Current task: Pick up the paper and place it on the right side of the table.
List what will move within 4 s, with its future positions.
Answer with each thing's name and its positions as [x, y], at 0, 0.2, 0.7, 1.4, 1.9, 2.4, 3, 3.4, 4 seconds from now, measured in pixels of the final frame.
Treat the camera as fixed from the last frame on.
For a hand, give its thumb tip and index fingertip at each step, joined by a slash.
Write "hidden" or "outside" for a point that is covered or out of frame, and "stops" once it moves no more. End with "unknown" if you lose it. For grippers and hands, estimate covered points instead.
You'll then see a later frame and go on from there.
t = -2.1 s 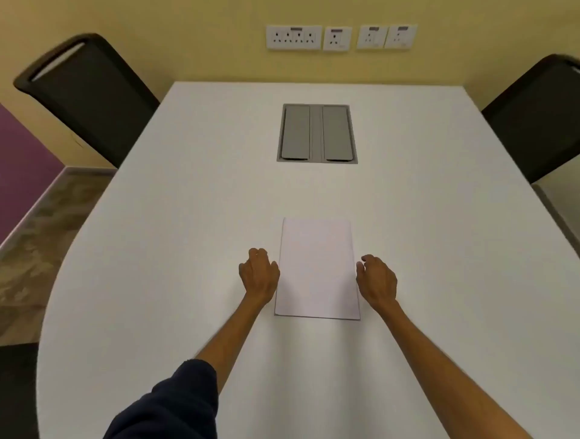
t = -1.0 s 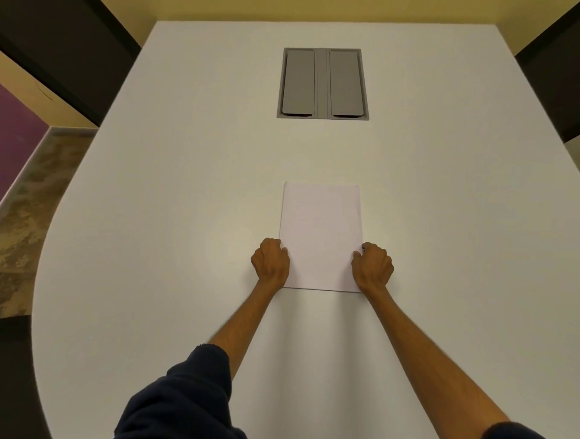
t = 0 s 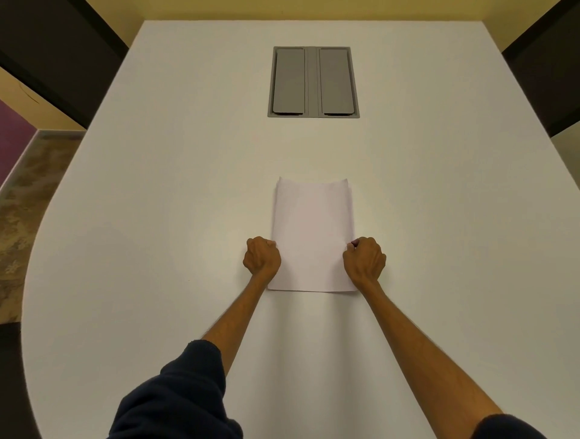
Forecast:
white paper sheet: [313, 235] [312, 235] [310, 226] [325, 203] [372, 189] [537, 259] outside hidden hidden
left hand: [268, 244]/[269, 251] [267, 244]/[269, 251] [264, 238]/[267, 242] [277, 223]/[276, 234] [288, 208]/[293, 218] [394, 272]/[396, 276] outside unknown
right hand: [354, 247]/[353, 248] [355, 244]/[354, 245] [355, 236]/[355, 236] [377, 224]/[373, 225] [453, 231]/[448, 228] outside unknown

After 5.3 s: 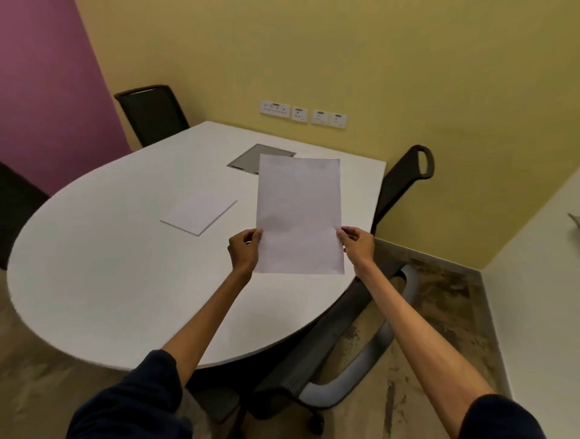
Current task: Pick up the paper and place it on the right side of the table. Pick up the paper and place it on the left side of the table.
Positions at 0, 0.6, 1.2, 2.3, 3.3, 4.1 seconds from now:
white paper sheet: [299, 214] [269, 249] [274, 279] stops
left hand: [259, 232]/[262, 234] [246, 271]/[245, 270] [258, 296]/[246, 297] [256, 298]/[243, 286] [230, 252]/[198, 246] [10, 346]/outside
right hand: [338, 231]/[340, 231] [305, 248]/[306, 240] [306, 273]/[303, 267] [302, 274]/[293, 266] [259, 233]/[258, 219] [89, 302]/[98, 279]

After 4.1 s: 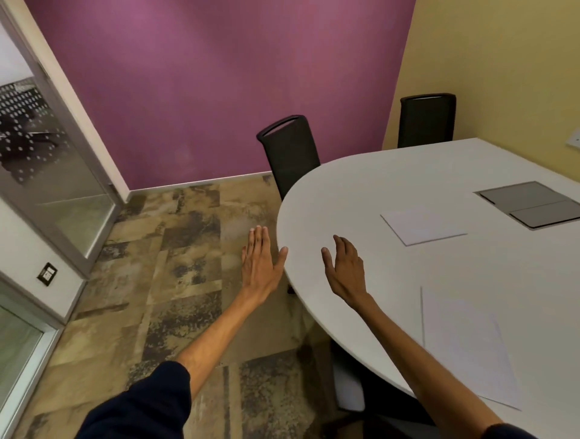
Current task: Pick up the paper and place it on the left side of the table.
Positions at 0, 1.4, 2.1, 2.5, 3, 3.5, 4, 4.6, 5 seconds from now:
white paper sheet: [422, 226] [422, 226] [422, 226] [422, 226] [422, 226] [420, 225] [421, 224] [431, 206] [432, 184]
left hand: [284, 248]/[262, 228] [315, 175]/[311, 166] [368, 191]/[371, 193] [381, 194]/[382, 196] [398, 210]/[399, 205] [401, 215]/[404, 209] [401, 209]/[398, 211] [406, 190]/[405, 192] [403, 167]/[403, 169]
right hand: [326, 250]/[336, 238] [339, 189]/[350, 191] [381, 209]/[398, 211] [400, 215]/[417, 217] [418, 232]/[433, 238] [418, 234]/[434, 241] [425, 236]/[427, 241] [432, 221]/[433, 224] [427, 199]/[427, 203]

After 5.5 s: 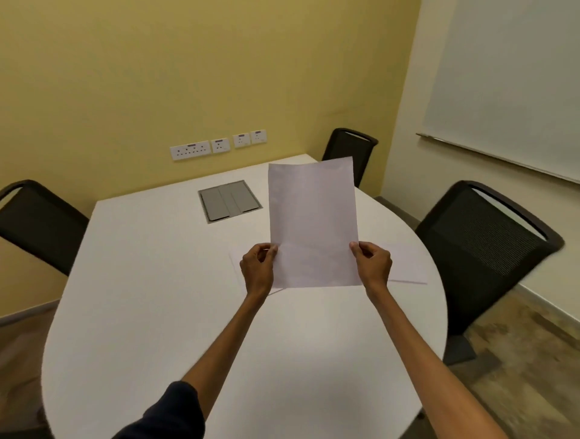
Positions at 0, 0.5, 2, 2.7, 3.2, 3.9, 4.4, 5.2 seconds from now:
white paper sheet: [314, 224] [433, 249] outside outside [569, 128] [446, 114] [389, 112] [322, 125]
left hand: [275, 247]/[274, 247] [374, 266]/[376, 266] outside outside [548, 143]/[543, 147] [438, 125]/[439, 127] [388, 122]/[387, 125] [332, 133]/[331, 136]
right hand: [353, 244]/[354, 246] [486, 288]/[483, 290] outside outside outside [463, 119]/[461, 123] [403, 114]/[404, 116] [331, 121]/[330, 124]

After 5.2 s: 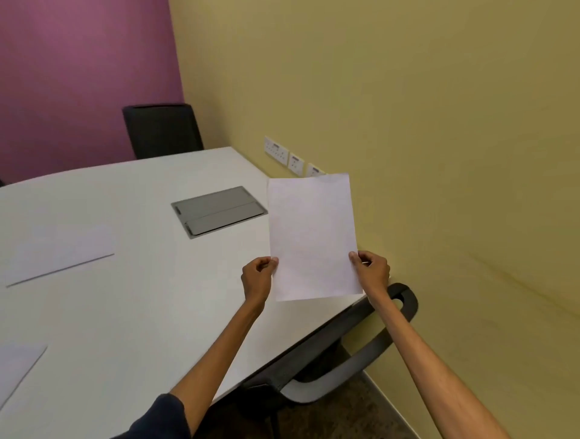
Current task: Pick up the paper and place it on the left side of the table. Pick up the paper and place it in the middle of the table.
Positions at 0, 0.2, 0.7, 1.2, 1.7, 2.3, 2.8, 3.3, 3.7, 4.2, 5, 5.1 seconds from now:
white paper sheet: [313, 237] [294, 240] [272, 263] [276, 282] [277, 287] [276, 287] [276, 287] [273, 285] [273, 285] [273, 285] hidden hidden
left hand: [275, 259]/[276, 262] [261, 263]/[263, 266] [248, 286]/[249, 292] [256, 307]/[258, 314] [258, 311]/[254, 315] [257, 311]/[246, 314] [256, 312]/[247, 313] [250, 282]/[226, 275] [196, 288]/[152, 287] outside unknown
right hand: [352, 254]/[350, 258] [330, 250]/[330, 254] [300, 266]/[302, 269] [301, 282]/[306, 285] [302, 287]/[306, 290] [301, 287]/[306, 286] [301, 288]/[305, 288] [279, 263]/[283, 253] [240, 241]/[246, 223] [74, 334]/[81, 295] unknown

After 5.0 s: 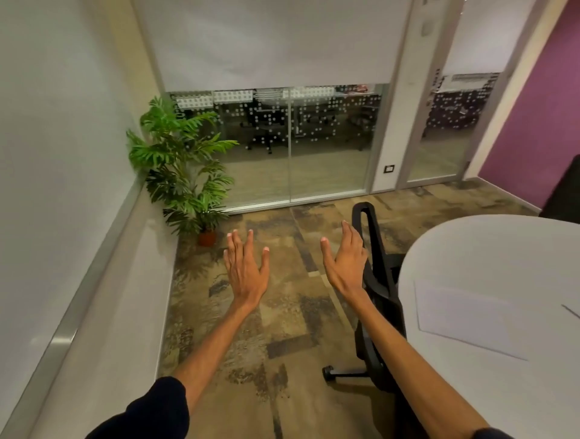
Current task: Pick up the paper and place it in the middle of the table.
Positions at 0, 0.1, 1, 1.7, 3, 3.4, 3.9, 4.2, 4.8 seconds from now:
left hand: [265, 249]/[249, 232] [261, 241]/[245, 225] [276, 168]/[267, 161] [315, 135]/[310, 130] [453, 123]/[455, 120] [491, 135]/[497, 132] [564, 156]/[577, 155] outside outside
right hand: [325, 238]/[344, 222] [314, 230]/[332, 216] [317, 160]/[326, 156] [343, 136]/[352, 135] [470, 128]/[482, 130] [509, 140]/[523, 143] [572, 171]/outside outside outside

